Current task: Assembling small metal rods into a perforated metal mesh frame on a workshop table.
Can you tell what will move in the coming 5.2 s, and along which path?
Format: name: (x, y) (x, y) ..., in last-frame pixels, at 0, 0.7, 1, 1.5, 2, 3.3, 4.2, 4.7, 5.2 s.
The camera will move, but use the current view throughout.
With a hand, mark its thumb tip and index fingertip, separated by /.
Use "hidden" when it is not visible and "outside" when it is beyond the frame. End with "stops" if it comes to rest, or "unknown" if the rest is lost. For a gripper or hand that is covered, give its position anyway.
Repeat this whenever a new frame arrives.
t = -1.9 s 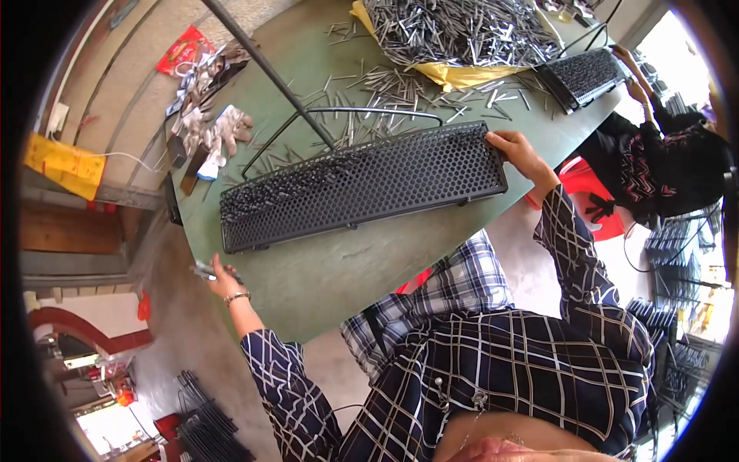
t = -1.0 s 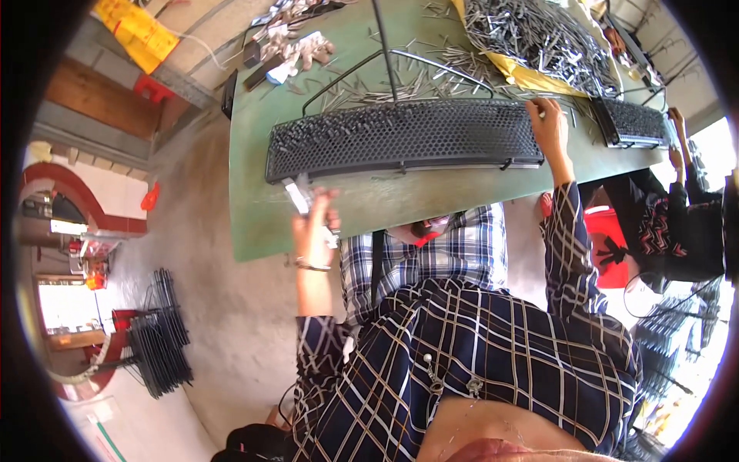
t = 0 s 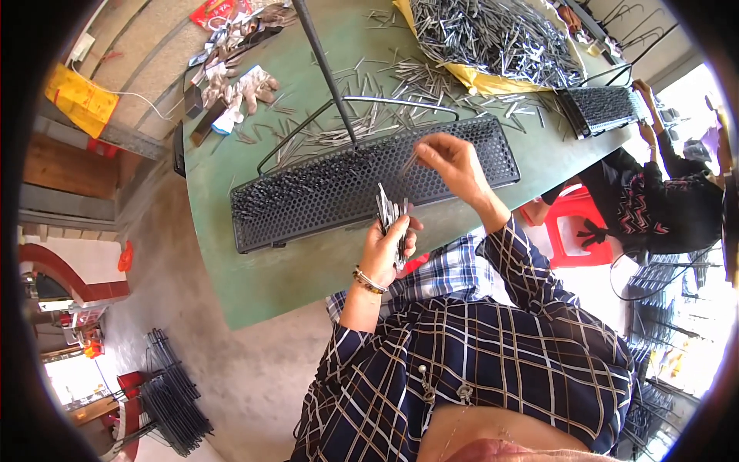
bundle of small metal rods: (391, 219) (405, 226) (402, 226) (407, 224) (408, 218) (411, 216) (414, 218) stops
left hand: (404, 219)/(410, 210) (416, 220)/(420, 219) (415, 218)/(419, 217) (416, 218)/(421, 219) (417, 212)/(422, 207) (422, 213)/(428, 207) (415, 209)/(426, 214) (405, 207)/(422, 215) (407, 207)/(423, 216)
right hand: (418, 151)/(414, 149) (410, 130)/(408, 124) (408, 131)/(406, 124) (404, 140)/(403, 132) (400, 185)/(400, 183) (403, 189)/(403, 185) (422, 131)/(423, 136) (403, 131)/(406, 127) (399, 142)/(399, 135)

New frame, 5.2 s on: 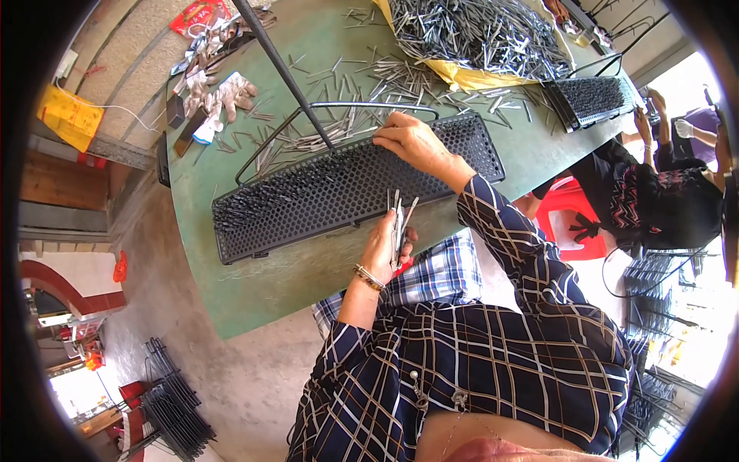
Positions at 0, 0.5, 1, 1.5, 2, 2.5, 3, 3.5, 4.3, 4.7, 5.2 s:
bundle of small metal rods: (400, 225) (397, 219) (391, 223) (392, 228) (391, 228) (384, 229) (378, 223) (376, 227) (380, 228) stops
left hand: (389, 210)/(406, 219) (386, 209)/(405, 211) (397, 217)/(403, 221) (393, 217)/(401, 215) (392, 219)/(402, 215) (385, 221)/(398, 217) (383, 219)/(389, 218) (383, 220)/(386, 220) (388, 225)/(392, 222) (392, 224)/(398, 222) (393, 224)/(399, 220)
right hand: (378, 144)/(379, 136) (381, 175)/(385, 180) (374, 135)/(376, 129) (366, 144)/(362, 135) (364, 153)/(357, 144) (371, 142)/(367, 132) (402, 194)/(392, 179) (411, 214)/(394, 202) (371, 151)/(372, 142) (369, 148)/(371, 139) (371, 148)/(370, 135)

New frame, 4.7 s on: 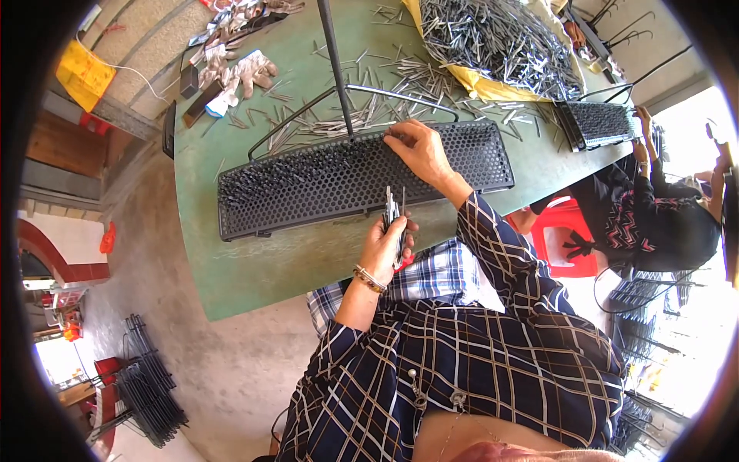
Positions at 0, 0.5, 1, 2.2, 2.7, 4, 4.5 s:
bundle of small metal rods: (394, 218) (394, 219) (392, 217) (385, 220) (388, 227) (392, 213) (379, 227)
left hand: (402, 219)/(407, 217) (402, 219)/(408, 216) (399, 213)/(406, 213) (386, 216)/(396, 213) (387, 219)/(398, 215) (395, 206)/(404, 200) (373, 213)/(390, 213)
right hand: (388, 141)/(390, 134) (390, 142)/(390, 130) (390, 144)/(385, 130) (404, 202)/(395, 188) (399, 144)/(394, 134) (390, 159)/(387, 162) (356, 146)/(359, 137)

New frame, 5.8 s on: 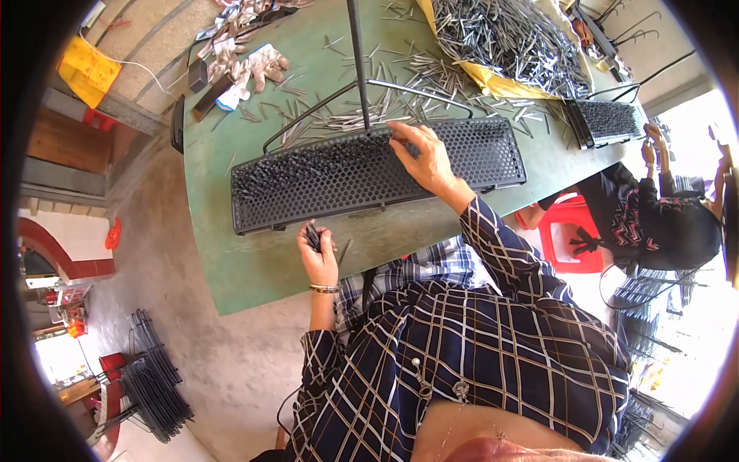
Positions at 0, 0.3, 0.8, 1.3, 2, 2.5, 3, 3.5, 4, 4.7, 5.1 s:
bundle of small metal rods: (313, 237) (297, 237) (334, 267) (306, 253) (330, 250) (324, 243) (319, 242) (327, 248) (348, 231) (215, 228) (223, 247)
left hand: (325, 228)/(313, 217) (311, 230)/(302, 221) (321, 244)/(325, 233) (303, 242)/(308, 229) (330, 242)/(337, 230) (308, 229)/(320, 224) (309, 231)/(318, 228) (325, 238)/(329, 232) (352, 224)/(356, 218) (220, 219)/(224, 219) (228, 234)/(231, 234)
right hand: (395, 142)/(394, 121) (393, 144)/(388, 127) (390, 154)/(386, 142) (360, 281)/(343, 275) (363, 238)/(357, 231) (331, 217)/(319, 200) (326, 192)/(323, 182) (338, 206)/(337, 197) (378, 188)/(376, 180) (521, 152)/(525, 146) (524, 134)/(525, 130)

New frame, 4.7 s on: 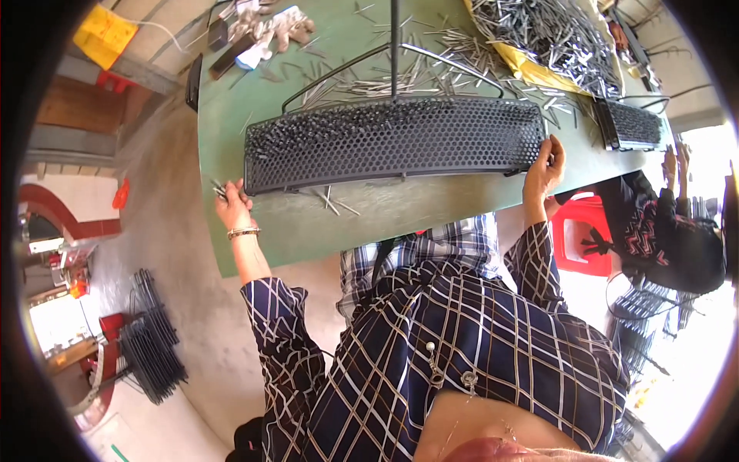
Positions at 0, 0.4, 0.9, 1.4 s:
black perforated metal mesh frame: (395, 140) (397, 139) (427, 136) (401, 137)
bundle of small metal rods: (223, 193) (231, 212) (263, 214) (306, 225)
left hand: (229, 183)/(233, 184) (237, 199)/(240, 199) (268, 205)/(271, 201) (306, 222)/(313, 219)
right hand: (547, 142)/(551, 137) (551, 124)/(552, 120) (566, 118)/(569, 113) (303, 167)/(302, 159)

